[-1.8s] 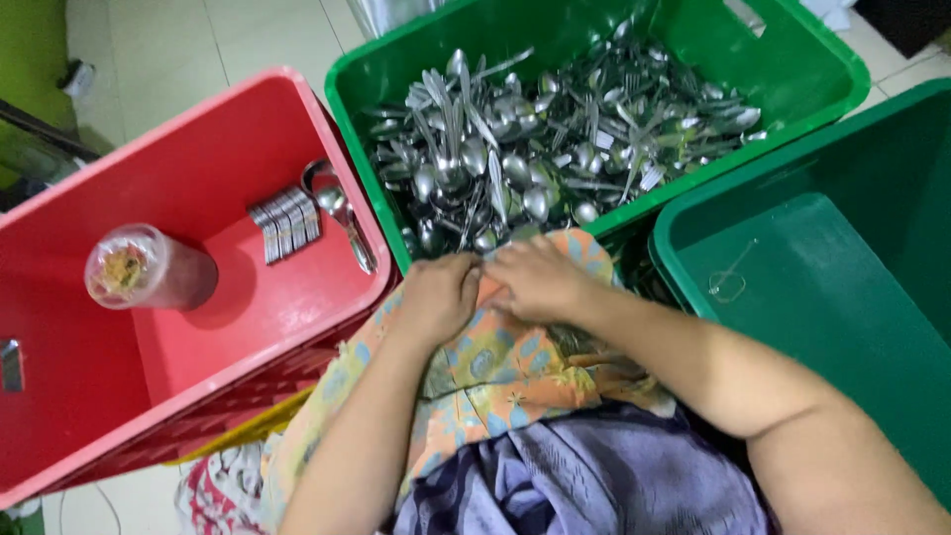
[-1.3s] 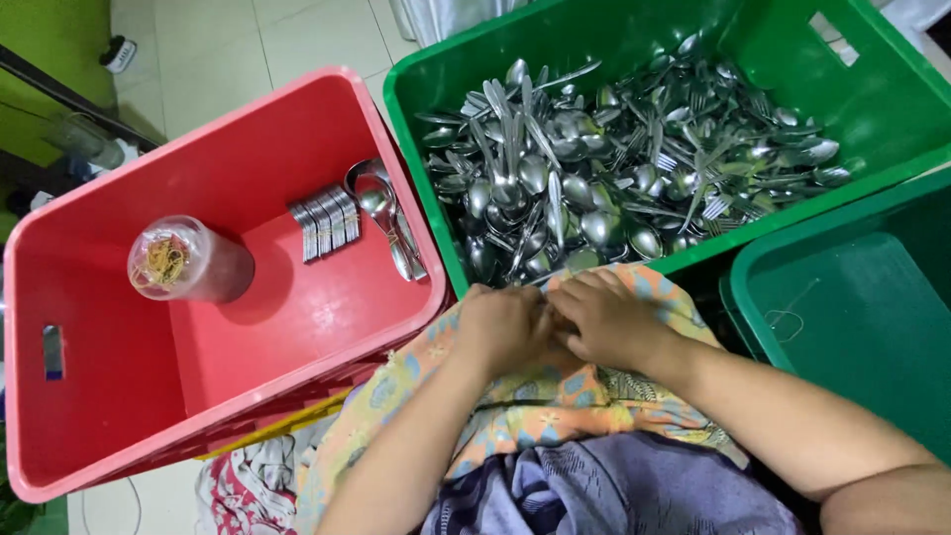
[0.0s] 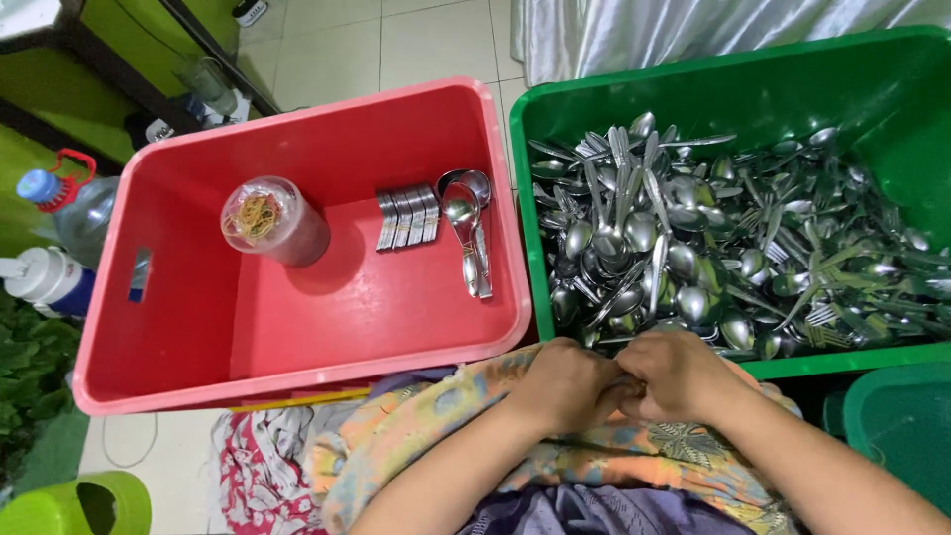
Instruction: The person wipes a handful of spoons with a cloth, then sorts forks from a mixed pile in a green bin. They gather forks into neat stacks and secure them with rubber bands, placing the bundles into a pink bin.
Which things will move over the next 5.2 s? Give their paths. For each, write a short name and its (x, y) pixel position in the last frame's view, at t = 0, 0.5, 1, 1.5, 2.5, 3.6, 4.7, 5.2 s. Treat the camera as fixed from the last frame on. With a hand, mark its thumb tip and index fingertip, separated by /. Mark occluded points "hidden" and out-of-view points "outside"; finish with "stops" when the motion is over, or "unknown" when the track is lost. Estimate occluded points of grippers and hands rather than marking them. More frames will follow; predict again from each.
orange floral cloth: (580, 438) (534, 398) (566, 422) stops
clear plastic jar with rubber bands: (273, 221) (273, 221) (273, 221) (266, 212) (328, 195) stops
left hand: (623, 387)/(610, 384) (516, 320)/(520, 292) (341, 219)/(330, 207) (301, 219)/(302, 213) (450, 184)/(448, 160) (556, 159)/(544, 156) (522, 156)/(522, 145) (538, 158)/(547, 154)
right hand: (623, 396)/(643, 383) (561, 390)/(572, 362) (379, 251)/(373, 234) (387, 269)/(386, 255) (481, 162)/(480, 141) (570, 185)/(575, 188) (547, 231)/(546, 214) (584, 193)/(575, 189)

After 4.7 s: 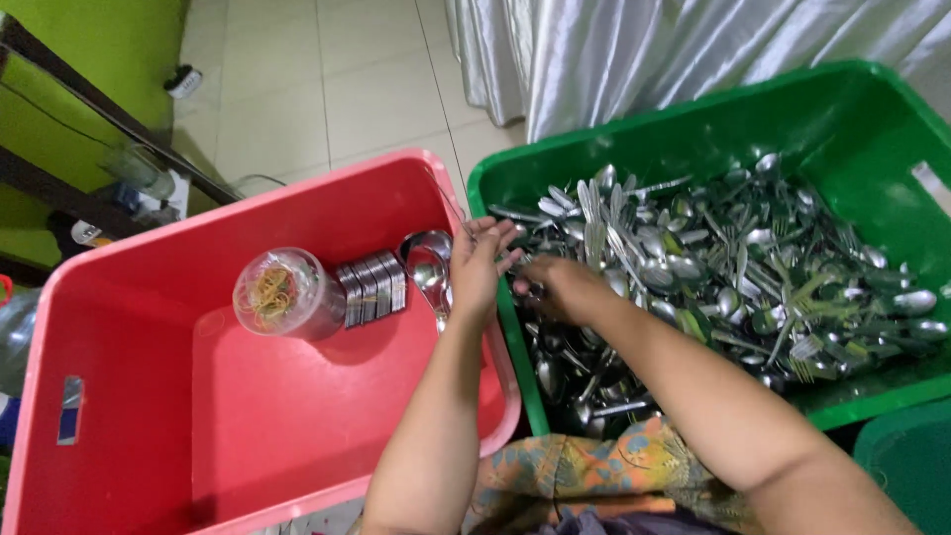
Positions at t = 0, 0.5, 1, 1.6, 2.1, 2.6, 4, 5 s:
bunch of steel spoons: hidden (542, 225) (512, 235) (504, 238) (516, 234) (532, 236) (526, 241) (544, 242)
left hand: (491, 235)/(489, 222) (508, 236)/(515, 228) (531, 248)/(528, 230) (511, 236)/(524, 240) (528, 244)/(536, 242) (557, 262)/(553, 244) (550, 261)/(546, 251) (560, 269)/(559, 251)
right hand: (528, 306)/(523, 288) (562, 275)/(552, 272) (574, 245)/(577, 245) (571, 274)/(580, 274) (555, 255)/(550, 263) (585, 279)/(596, 275) (581, 260)/(585, 257) (565, 255)/(567, 267)

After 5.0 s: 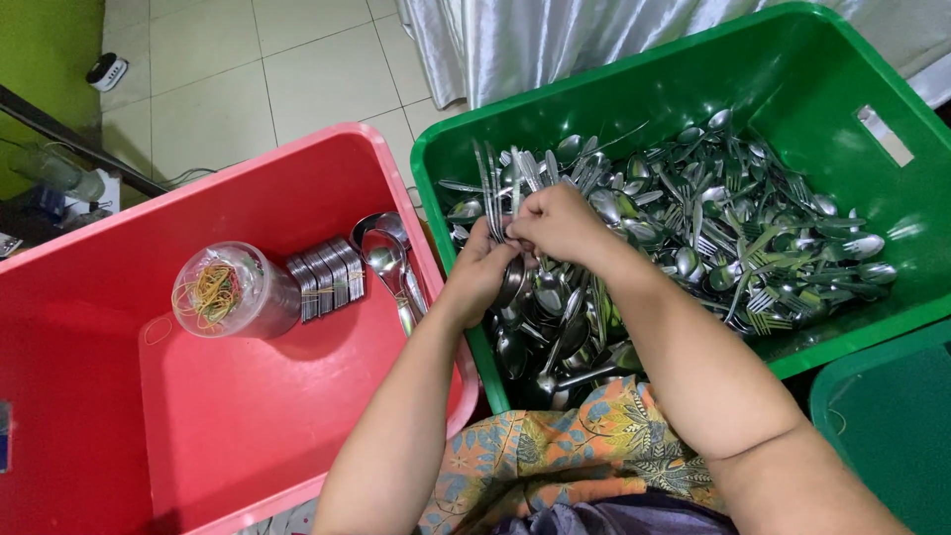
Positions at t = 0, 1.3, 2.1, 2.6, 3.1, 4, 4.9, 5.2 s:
bunch of steel spoons: (495, 215) (490, 213) (470, 211) (489, 210) (476, 212) (502, 216) (473, 207) (488, 212)
left hand: (513, 243)/(511, 224) (511, 240)/(505, 215) (492, 224)/(489, 217) (515, 227)/(508, 221) (503, 232)/(495, 223) (519, 240)/(516, 232) (504, 233)/(488, 205) (506, 235)/(499, 219)
right hand: (518, 228)/(521, 239) (512, 219)/(516, 226) (551, 236)/(555, 246) (520, 205)/(520, 230) (522, 255)/(536, 265) (510, 217)/(518, 237) (537, 201)/(543, 211) (512, 206)/(512, 217)

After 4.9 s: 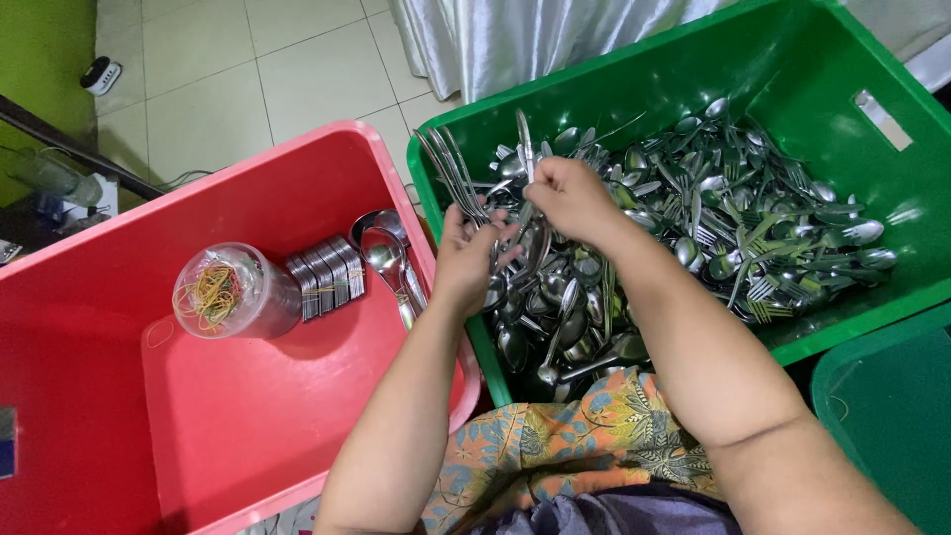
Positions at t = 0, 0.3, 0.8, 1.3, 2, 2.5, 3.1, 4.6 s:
bunch of steel spoons: (468, 201) (483, 205) (460, 201) (486, 211) (452, 198) stops
left hand: (499, 226)/(482, 199) (501, 228)/(494, 212) (489, 216)/(478, 203) (519, 229)/(501, 216) (476, 199)/(470, 202) (487, 207)/(471, 204) (494, 215)/(469, 204) (494, 216)/(478, 210)
right hand: (531, 194)/(538, 203) (507, 199)/(507, 210) (513, 226)/(530, 236) (541, 163)/(551, 185) (520, 271)/(534, 255) (536, 196)/(543, 214) (526, 250)/(535, 245) (507, 261)/(511, 249)

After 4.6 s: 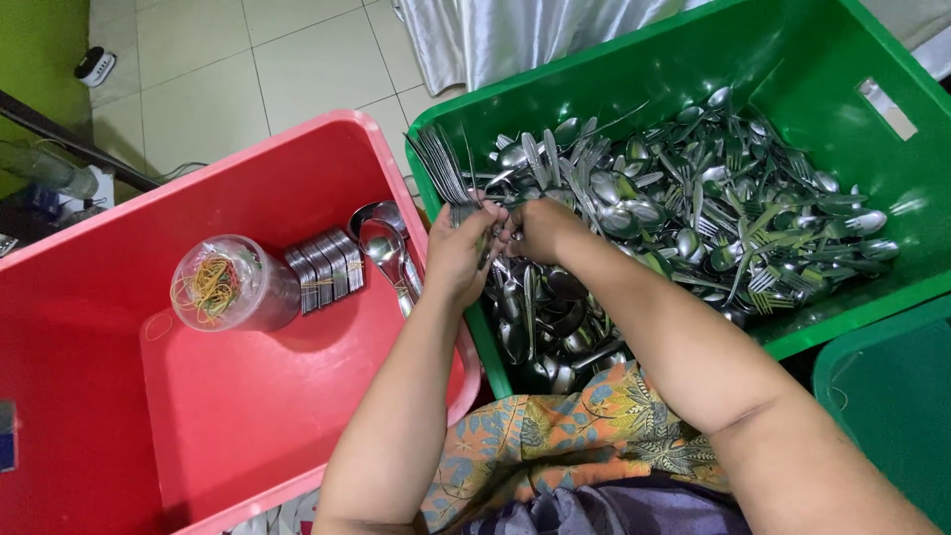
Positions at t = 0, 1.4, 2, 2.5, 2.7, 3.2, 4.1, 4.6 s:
bunch of steel spoons: (453, 193) (463, 197) (502, 208) (475, 203) (476, 201) (478, 200) (464, 192) (462, 192)
left hand: (495, 206)/(479, 199) (501, 218)/(484, 189) (534, 239)/(523, 211) (515, 222)/(499, 199) (524, 231)/(501, 203) (511, 221)/(494, 204) (497, 206)/(476, 201) (492, 210)/(482, 196)
right hand: (509, 251)/(513, 240) (532, 234)/(526, 233) (551, 137)/(544, 141) (542, 206)/(559, 188) (555, 203)/(569, 198) (516, 208)/(522, 209) (526, 302)/(533, 305) (603, 141)/(595, 139)

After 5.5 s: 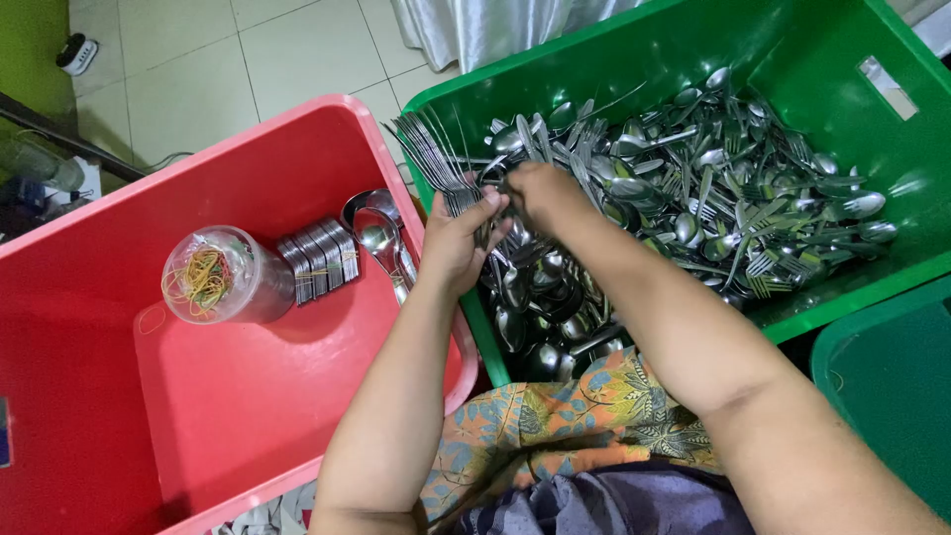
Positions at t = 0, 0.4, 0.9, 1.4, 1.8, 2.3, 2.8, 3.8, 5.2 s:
bunch of steel spoons: (453, 183) (452, 185) (457, 184) (463, 183) (448, 181) (458, 178) (479, 179) (454, 177) (481, 182)
left hand: (492, 193)/(472, 181) (483, 188)/(474, 186) (493, 191)/(478, 185) (497, 205)/(462, 177) (485, 200)/(458, 179) (496, 200)/(470, 183) (515, 210)/(489, 186) (491, 196)/(471, 175) (527, 216)/(495, 190)
right hand: (517, 201)/(512, 194) (504, 206)/(500, 208) (510, 172)/(506, 178) (555, 197)/(579, 185) (565, 208)/(573, 202) (544, 187)/(549, 194) (515, 171)/(508, 170) (544, 183)/(545, 186) (533, 212)/(539, 213)

